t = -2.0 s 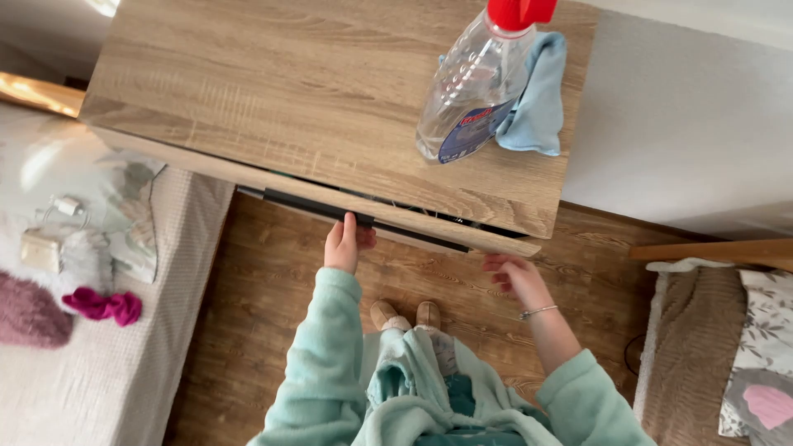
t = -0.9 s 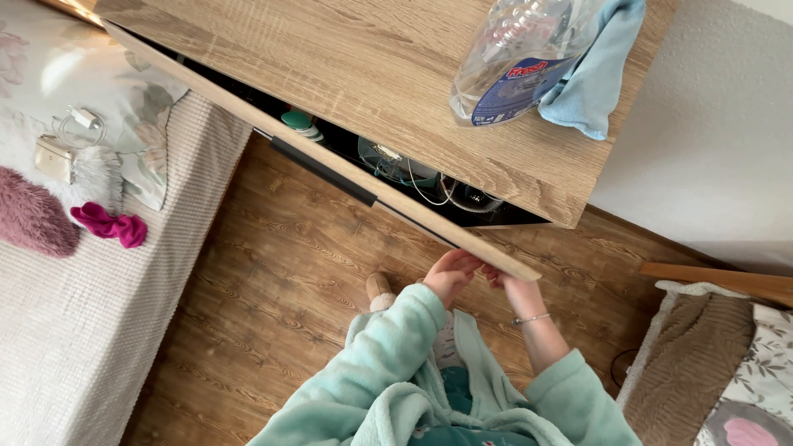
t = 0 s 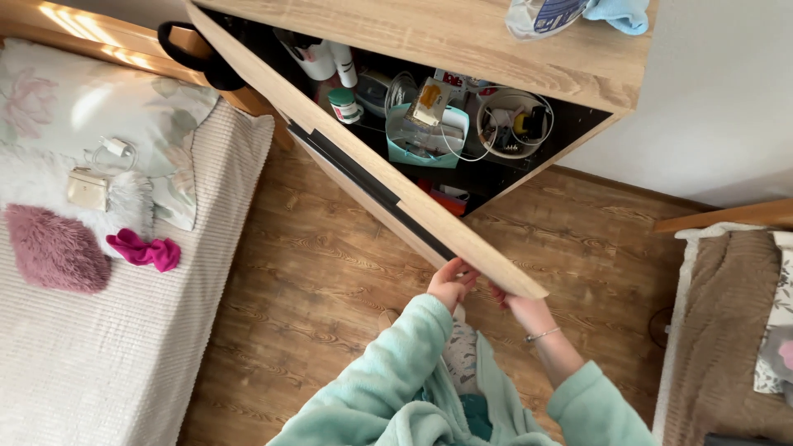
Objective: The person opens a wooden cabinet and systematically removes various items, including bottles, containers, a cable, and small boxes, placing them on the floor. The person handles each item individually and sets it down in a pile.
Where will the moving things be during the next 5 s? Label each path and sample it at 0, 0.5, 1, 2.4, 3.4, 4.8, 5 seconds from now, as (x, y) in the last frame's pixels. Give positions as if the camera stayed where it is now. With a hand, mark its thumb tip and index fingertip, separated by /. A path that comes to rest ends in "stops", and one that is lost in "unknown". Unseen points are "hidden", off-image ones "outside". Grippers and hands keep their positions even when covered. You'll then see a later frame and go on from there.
wooden cabinet door with glass panel: (362, 167) (347, 225) (304, 233) (214, 232) (210, 237) (225, 194) (225, 194)
left hand: (462, 303)/(465, 258) (388, 354)/(397, 319) (282, 366)/(299, 351) (63, 335)/(101, 315) (164, 391)/(162, 383) (377, 203)/(381, 184) (384, 190)/(387, 171)
right hand: (503, 296)/(487, 286) (411, 375)/(402, 366) outside/(289, 404) (28, 404)/(44, 355) (141, 378)/(133, 363) (411, 193)/(407, 169) (398, 177)/(399, 152)

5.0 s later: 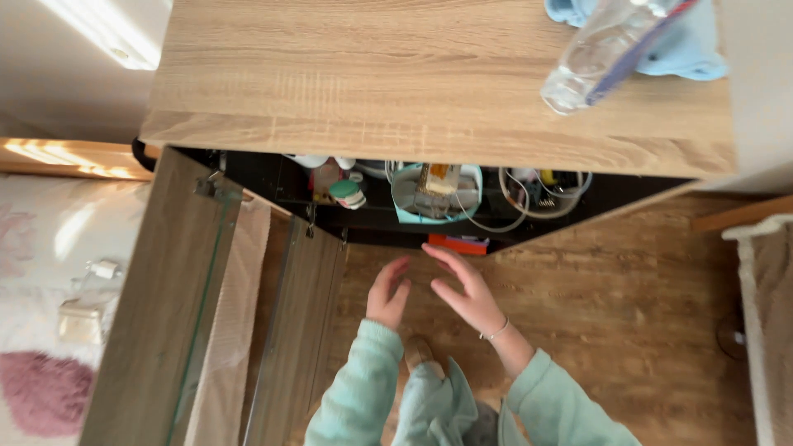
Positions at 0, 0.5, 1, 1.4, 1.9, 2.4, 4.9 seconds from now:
white deodorant with green cap: (347, 193) (347, 193) (347, 193) (347, 193) (347, 193) (354, 193) (533, 302)
left hand: (409, 281)/(408, 258) (413, 275)/(415, 256) (455, 287)/(456, 269) (463, 297)/(463, 279) (388, 263)/(366, 248) (364, 197)/(350, 187) unknown
right hand: (430, 279)/(425, 248) (434, 281)/(429, 259) (487, 291)/(479, 275) (510, 308)/(501, 291) (457, 293)/(447, 276) (363, 233)/(364, 202) (531, 305)/(545, 295)

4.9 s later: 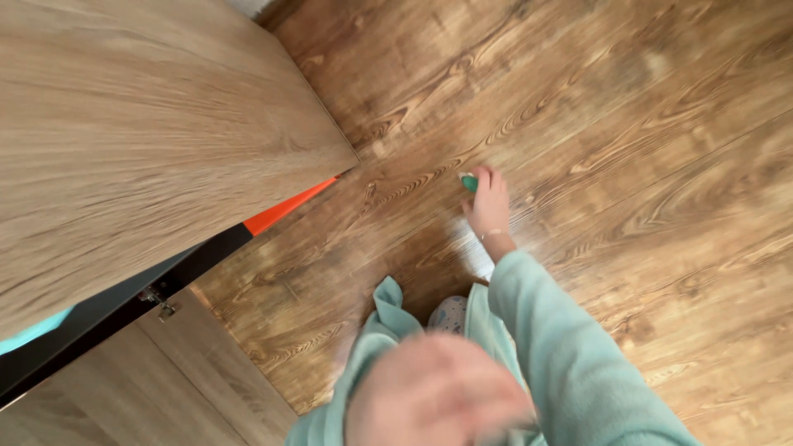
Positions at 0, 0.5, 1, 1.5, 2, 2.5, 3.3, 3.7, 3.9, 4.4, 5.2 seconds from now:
tall white spray can: hidden hidden hidden hidden hidden hidden (599, 317) (562, 217) (530, 193) (517, 187) (518, 200)
right hand: (463, 201)/(474, 170) (246, 412)/(234, 410) unknown

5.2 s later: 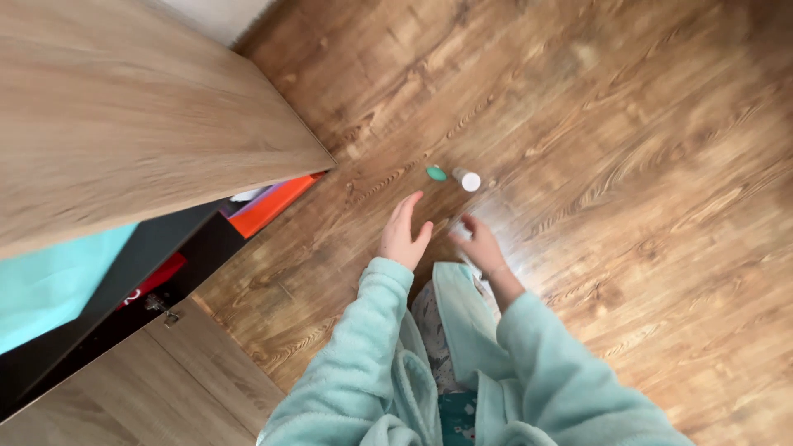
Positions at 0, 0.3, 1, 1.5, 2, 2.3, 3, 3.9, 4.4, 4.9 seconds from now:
white lace-edged pot with accessories: outside outside outside outside outside outside outside (556, 220) (502, 180) (499, 191)
left hand: (427, 223)/(419, 191) (362, 249)/(346, 215) outside outside outside outside outside/(117, 432) (483, 283)/(490, 260) (484, 252)/(485, 236) (471, 257)/(471, 244)
right hand: (446, 233)/(462, 215) (369, 275)/(359, 243) outside outside outside outside outside (536, 247)/(540, 253) (494, 208)/(496, 210) (493, 218)/(487, 214)

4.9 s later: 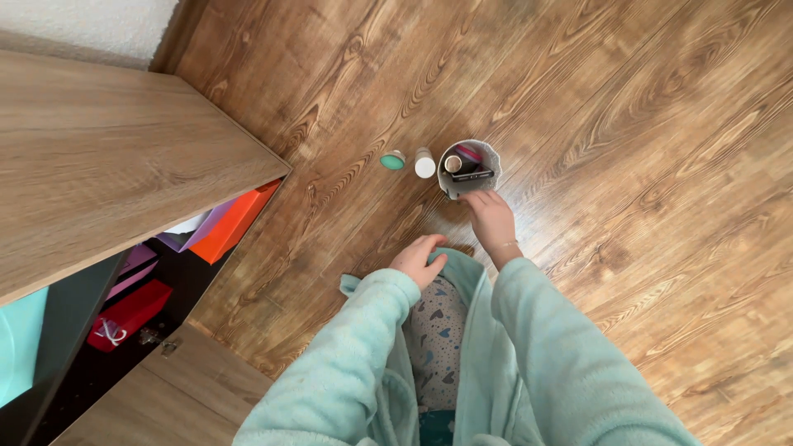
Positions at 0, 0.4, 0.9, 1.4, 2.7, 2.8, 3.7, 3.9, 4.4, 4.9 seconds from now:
cream and orange soap packet: outside outside outside outside outside outside outside outside outside (227, 381)
left hand: (444, 255)/(445, 239) (415, 262)/(415, 239) (201, 386)/(179, 355) outside outside outside outside outside outside (238, 403)/(244, 333)
right hand: (469, 203)/(462, 200) (450, 245)/(435, 234) outside outside outside outside outside outside unknown

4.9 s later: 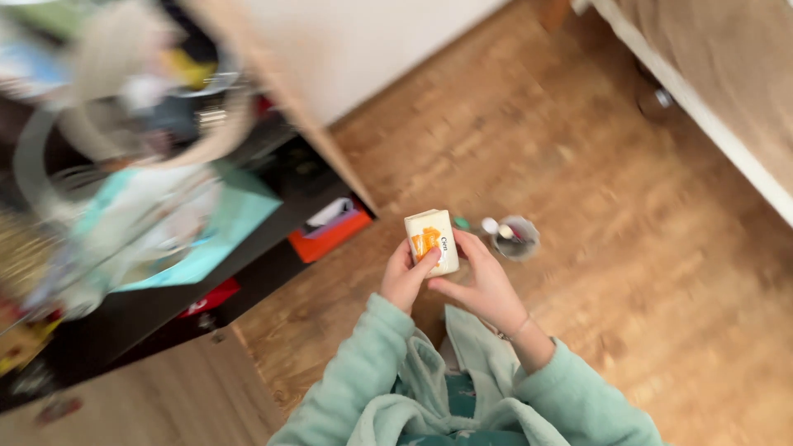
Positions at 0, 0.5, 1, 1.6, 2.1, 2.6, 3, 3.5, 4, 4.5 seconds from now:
cream and orange soap packet: (431, 243) (544, 238) (525, 223) stops
clear phone case: (6, 257) (6, 257) (6, 257) (6, 257) (6, 257) (6, 257) (18, 242) (2, 303) (66, 365) (266, 293)
left hand: (440, 251)/(429, 234) (508, 265)/(499, 249) (513, 260)/(510, 251) (499, 249)/(493, 235) (414, 230)/(414, 214) (152, 316)/(146, 296) (121, 318)/(118, 295) (19, 346)/(59, 283) (33, 377)/(65, 314) (271, 310)/(284, 291)
right hand: (425, 286)/(446, 228) (538, 248)/(551, 245) (526, 234)/(533, 222) (525, 224)/(530, 207) (401, 229)/(391, 206) (62, 341)/(24, 336) (30, 285)/outside (19, 357)/outside (110, 384)/(70, 345) (321, 293)/(314, 283)

